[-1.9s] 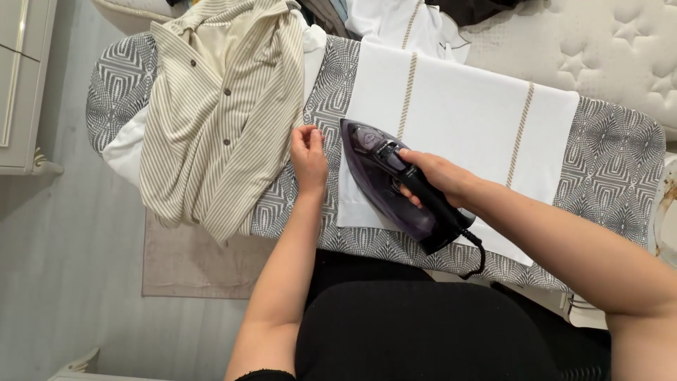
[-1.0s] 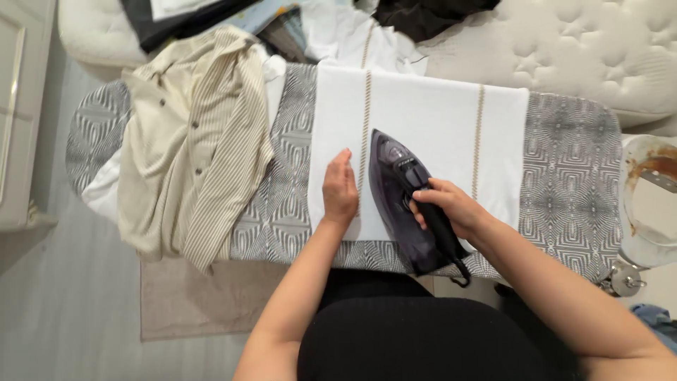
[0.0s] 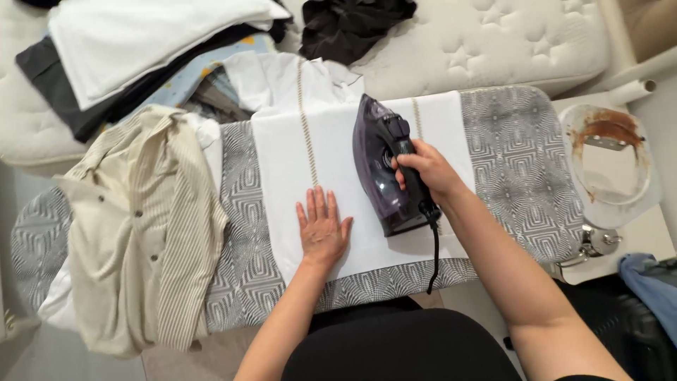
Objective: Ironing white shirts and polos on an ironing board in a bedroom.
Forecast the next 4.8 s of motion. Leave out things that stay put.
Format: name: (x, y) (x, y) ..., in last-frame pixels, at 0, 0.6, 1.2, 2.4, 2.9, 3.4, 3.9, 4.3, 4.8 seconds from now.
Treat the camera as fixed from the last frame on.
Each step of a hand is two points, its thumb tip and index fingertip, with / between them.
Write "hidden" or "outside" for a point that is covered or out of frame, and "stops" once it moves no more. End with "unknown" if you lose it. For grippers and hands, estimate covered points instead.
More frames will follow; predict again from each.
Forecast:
purple and black steam iron: (391, 166) (445, 148) (472, 146) (476, 234) (484, 234) (472, 163) (411, 167) (373, 260) (359, 190)
left hand: (351, 217)/(329, 190) (373, 222)/(350, 187) (372, 223)/(350, 189) (347, 242)/(320, 217) (345, 243)/(320, 218) (336, 249)/(309, 225) (315, 245)/(285, 227) (297, 263)/(271, 236) (306, 267)/(279, 239)
right hand: (400, 157)/(396, 152) (457, 128)/(452, 128) (485, 129)/(478, 128) (489, 230)/(479, 227) (499, 225)/(494, 229) (487, 138)/(481, 145) (417, 147)/(412, 151) (378, 267)/(372, 260) (357, 168)/(357, 173)

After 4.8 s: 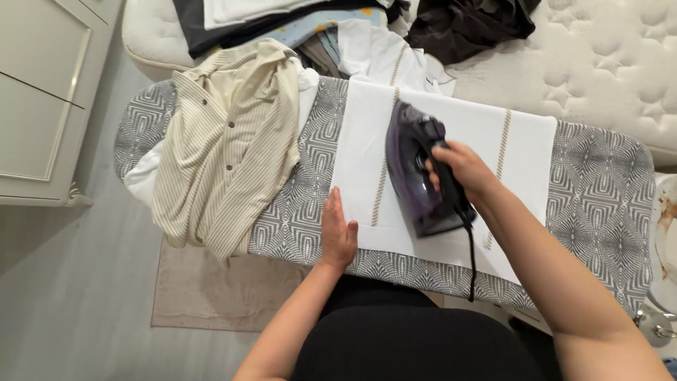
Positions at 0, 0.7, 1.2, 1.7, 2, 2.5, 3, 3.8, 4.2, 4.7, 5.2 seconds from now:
purple and black steam iron: (426, 171) (372, 178) (392, 259) (448, 165) (513, 161) (470, 254) (578, 242) (624, 220) (496, 257) (510, 220) (477, 203)
left hand: (354, 222)/(335, 191) (308, 200)/(297, 171) (323, 204)/(315, 172) (386, 214)/(371, 179) (385, 214)/(371, 178) (395, 217)/(380, 184) (395, 219)/(381, 185) (459, 303)/(470, 273) (455, 314)/(462, 282) (449, 280)/(440, 246) (428, 245)/(397, 214)
right hand: (434, 150)/(430, 156) (371, 163)/(372, 167) (392, 267)/(386, 257) (456, 140)/(452, 148) (533, 133)/(524, 138) (485, 258)/(475, 251) (606, 232)/(597, 233) (650, 227)/(673, 222) (529, 271)/(543, 248) (538, 229)/(554, 213) (504, 205)/(518, 187)

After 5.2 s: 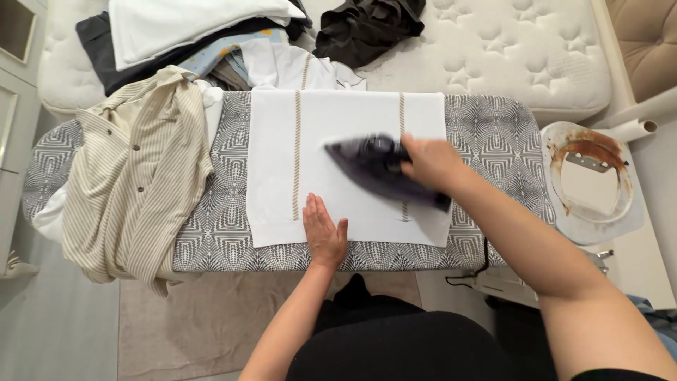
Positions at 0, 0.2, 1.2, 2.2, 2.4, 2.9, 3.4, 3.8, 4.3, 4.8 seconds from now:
purple and black steam iron: (386, 171) (392, 126) (513, 142) (513, 142) (513, 142) (513, 142) (514, 136) (512, 194) (418, 202) (392, 206)
white zip polo with tan stripes: (333, 143) (333, 143) (347, 149) (352, 216) (352, 227) (343, 208) stops
left hand: (346, 218)/(315, 196) (347, 218)/(317, 197) (279, 215)/(242, 207) (240, 343)/(245, 336) (247, 358)/(251, 353) (260, 267)/(255, 260) (304, 196)/(292, 175) (317, 196)/(303, 172) (323, 196)/(307, 171) (324, 197)/(308, 171)
right hand: (404, 166)/(411, 147) (404, 121)/(414, 102) (468, 182)/(487, 178) (471, 336)/(469, 333) (462, 354)/(460, 352) (507, 242)/(520, 238) (527, 140)/(532, 144) (552, 198)/(527, 209) (447, 180)/(425, 206) (410, 180)/(399, 201)

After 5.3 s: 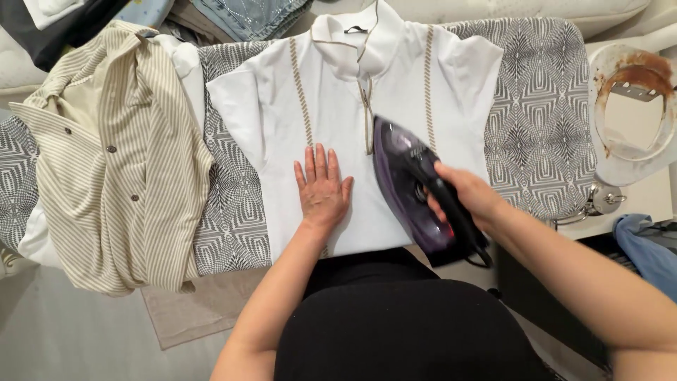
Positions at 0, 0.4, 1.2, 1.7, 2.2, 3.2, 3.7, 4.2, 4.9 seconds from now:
purple and black steam iron: (425, 193) (421, 177) (408, 196) (413, 197) (406, 189) (411, 208) (421, 212) (425, 179) (438, 156)
left hand: (351, 178)/(332, 150) (363, 104)/(365, 89) (368, 82)/(375, 80) (367, 83)/(376, 79) (367, 80)/(375, 76) (347, 101)/(355, 98) (339, 110)/(354, 97) (363, 92)/(371, 73) (361, 41)/(358, 35)
right hand: (439, 160)/(429, 186) (441, 146)/(427, 174) (403, 199)/(410, 203) (409, 202)/(413, 206) (402, 191)/(409, 195) (411, 222)/(418, 225) (421, 213)/(427, 218) (426, 171)/(428, 179) (436, 143)/(437, 152)

